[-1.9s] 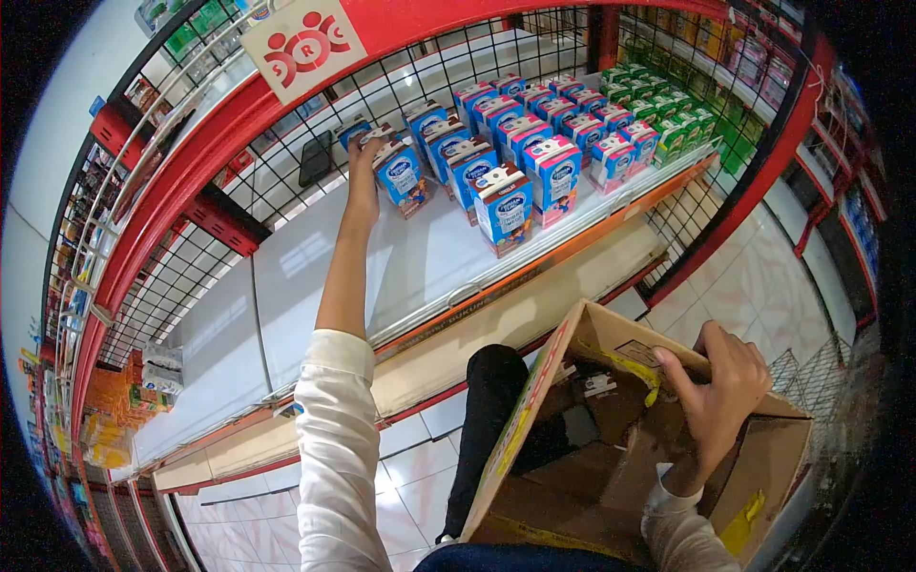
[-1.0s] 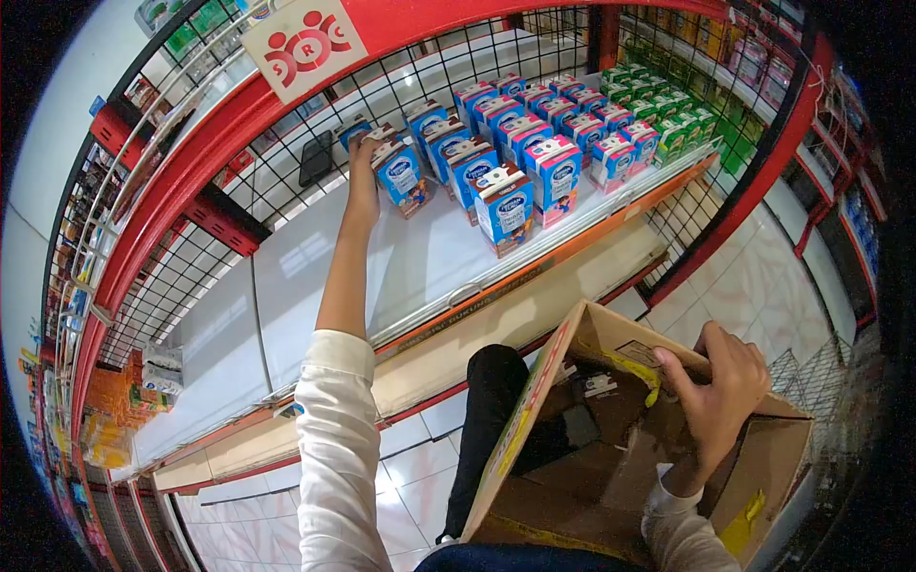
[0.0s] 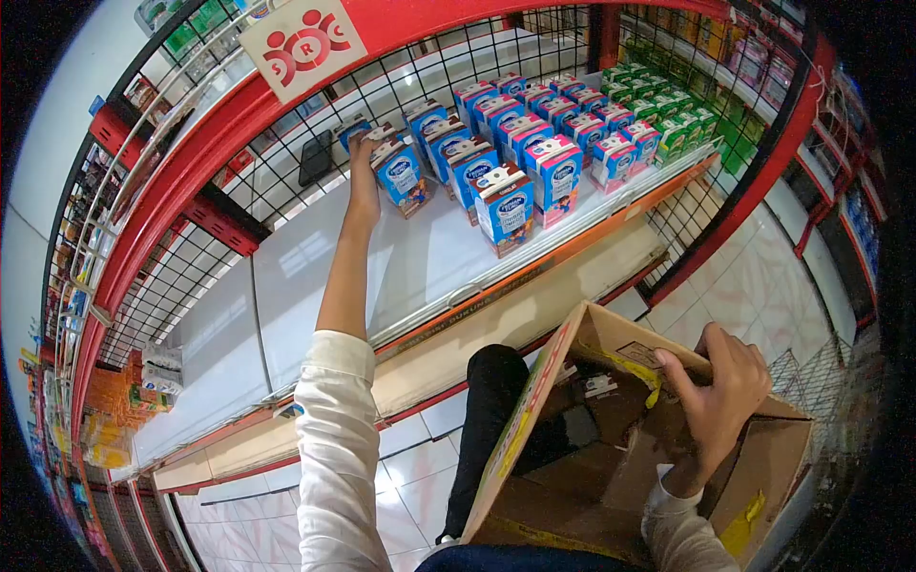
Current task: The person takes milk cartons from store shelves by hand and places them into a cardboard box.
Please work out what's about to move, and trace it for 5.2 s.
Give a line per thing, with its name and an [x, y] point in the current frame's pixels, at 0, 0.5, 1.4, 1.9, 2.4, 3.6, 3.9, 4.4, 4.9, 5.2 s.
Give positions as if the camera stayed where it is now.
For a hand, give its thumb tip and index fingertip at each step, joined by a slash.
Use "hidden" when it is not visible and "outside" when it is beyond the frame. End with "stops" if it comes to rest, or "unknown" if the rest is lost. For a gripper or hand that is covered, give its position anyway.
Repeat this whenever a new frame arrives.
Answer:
blue chocolate milk carton: [382, 136] [381, 135] [381, 135] [381, 136] [381, 136] [377, 139] [359, 140] [332, 124] [401, 106] [447, 97]
left hand: [371, 139]/[375, 132] [374, 138]/[376, 131] [378, 136]/[370, 128] [379, 137]/[371, 130] [375, 136]/[376, 131] [374, 133]/[363, 127] [377, 133]/[365, 127] [345, 123]/[315, 110] [416, 145]/[428, 114] [464, 164]/[481, 135]

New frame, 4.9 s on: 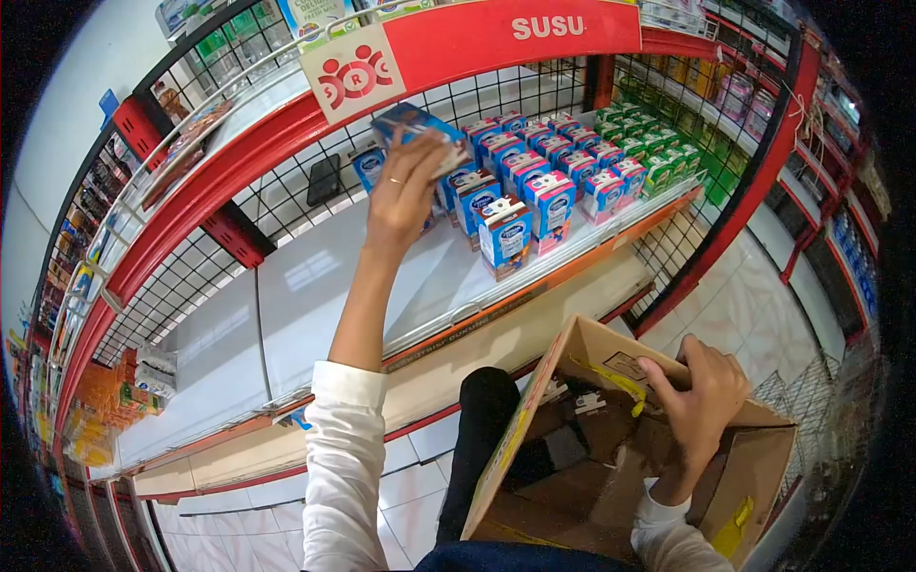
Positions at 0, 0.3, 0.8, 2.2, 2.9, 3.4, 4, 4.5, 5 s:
blue chocolate milk carton: [421, 137] [463, 134] [541, 230] [594, 417] [605, 416] [581, 412] [560, 424] [543, 433] [548, 430]
left hand: [430, 174]/[445, 147] [473, 193]/[491, 169] [486, 225]/[484, 220] [589, 395]/[601, 386] [585, 426]/[618, 396] [614, 432]/[638, 392] [647, 414]/[654, 387] [644, 409]/[653, 386] [424, 171]/[414, 165]
right hand: [644, 359]/[690, 368] [644, 358]/[690, 366] [643, 356]/[690, 367] [630, 354]/[677, 358] [600, 437]/[627, 406] [574, 439]/[572, 407] [564, 425]/[558, 399] [564, 412]/[561, 373] [559, 442]/[545, 415]

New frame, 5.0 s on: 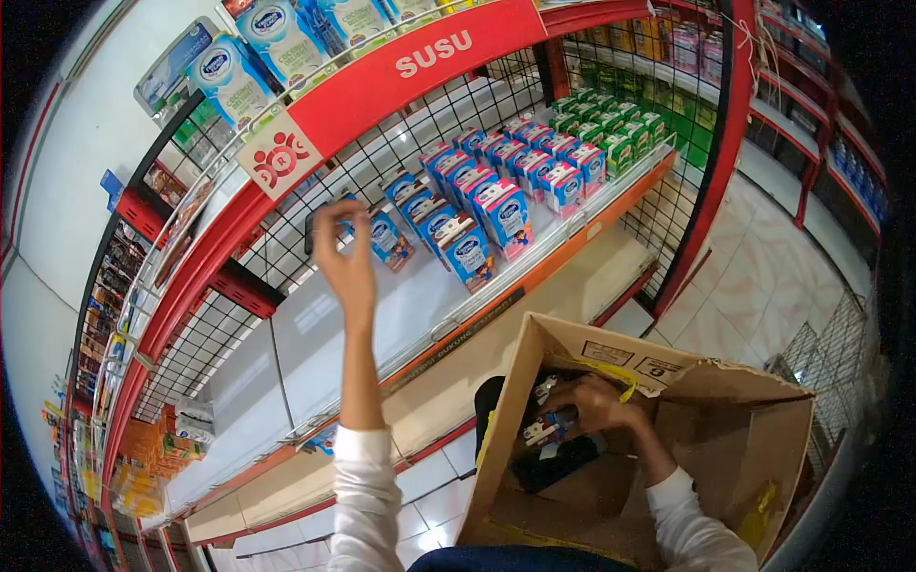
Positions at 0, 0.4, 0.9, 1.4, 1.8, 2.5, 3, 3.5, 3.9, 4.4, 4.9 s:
left hand: [369, 214]/[361, 210] [391, 243]/[353, 217] [383, 240]/[355, 218] [380, 239]/[371, 235] [388, 245]/[373, 232] [393, 249]/[377, 230] [396, 256]/[380, 233] [393, 252]/[373, 225] stops
right hand: [563, 439]/[544, 414] [565, 432]/[553, 413] [560, 421]/[537, 396] [558, 438]/[538, 411] stops

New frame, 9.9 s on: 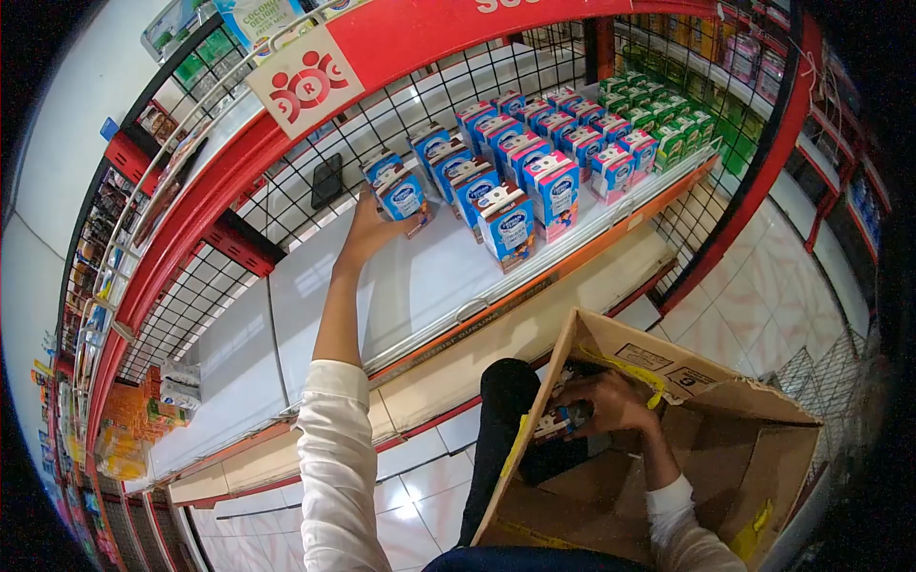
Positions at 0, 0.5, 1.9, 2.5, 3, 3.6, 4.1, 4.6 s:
blue chocolate milk carton: [405, 200] [405, 200] [404, 200] [405, 201] [404, 200] [404, 201] [406, 197] [426, 206]
left hand: [421, 221]/[395, 177] [420, 219]/[397, 181] [421, 219]/[392, 179] [422, 220]/[394, 178] [421, 221]/[394, 177] [420, 220]/[397, 181] [420, 219]/[402, 182] [418, 200]/[412, 159]
right hand: [573, 434]/[557, 405] [572, 437]/[557, 406] [572, 438]/[558, 407] [568, 436]/[557, 405] [571, 436]/[556, 405] [583, 438]/[570, 411] [595, 435]/[582, 421] [593, 433]/[588, 413]

